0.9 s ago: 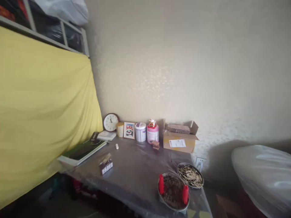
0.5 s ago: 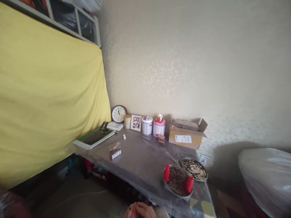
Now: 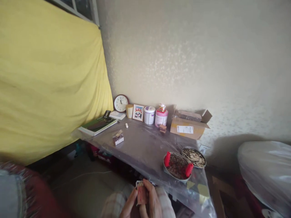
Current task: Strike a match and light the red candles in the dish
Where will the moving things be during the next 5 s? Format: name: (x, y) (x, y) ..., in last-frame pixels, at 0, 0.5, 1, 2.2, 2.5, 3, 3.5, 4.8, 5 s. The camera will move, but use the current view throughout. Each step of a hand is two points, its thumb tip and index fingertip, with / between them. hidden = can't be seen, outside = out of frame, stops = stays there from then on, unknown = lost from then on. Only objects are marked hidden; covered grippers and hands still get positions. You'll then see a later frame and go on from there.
red and tan matchbox: (141, 193) (139, 198) (141, 206) (140, 199) (139, 195) stops
wooden matchstick: hidden hidden (142, 192) (153, 181) (152, 182) (155, 174) hidden hidden hidden
left hand: (130, 187)/(133, 181) (139, 193)/(143, 191) (140, 193)/(145, 198) (136, 192)/(140, 184) (135, 191)/(138, 181) (135, 191)/(139, 182) (135, 190)/(138, 183) (136, 189)/(139, 179) (136, 190)/(139, 180)

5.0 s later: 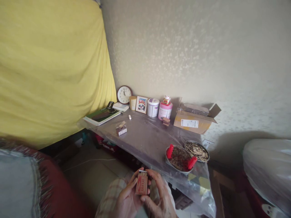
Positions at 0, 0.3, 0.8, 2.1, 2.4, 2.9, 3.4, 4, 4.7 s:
red and tan matchbox: (142, 183) (142, 185) (146, 182) (148, 178) (152, 178) (154, 177) (156, 175) (157, 178) (148, 180)
wooden matchstick: hidden hidden hidden (159, 172) (161, 173) (159, 177) (164, 176) (178, 168) (197, 169)
left hand: (138, 179)/(141, 169) (139, 181)/(142, 175) (137, 178)/(141, 172) (144, 179)/(146, 175) (148, 178)/(149, 175) (150, 178)/(152, 175) (152, 175)/(154, 173) (154, 178)/(153, 175) (144, 183)/(144, 178)
right hand: (143, 199)/(148, 172) (143, 198)/(148, 175) (148, 192)/(152, 173) (167, 174)/(166, 169) (166, 176)/(164, 171) (163, 184)/(160, 181) (170, 185)/(166, 183) (184, 175)/(182, 174) (203, 176)/(201, 177)

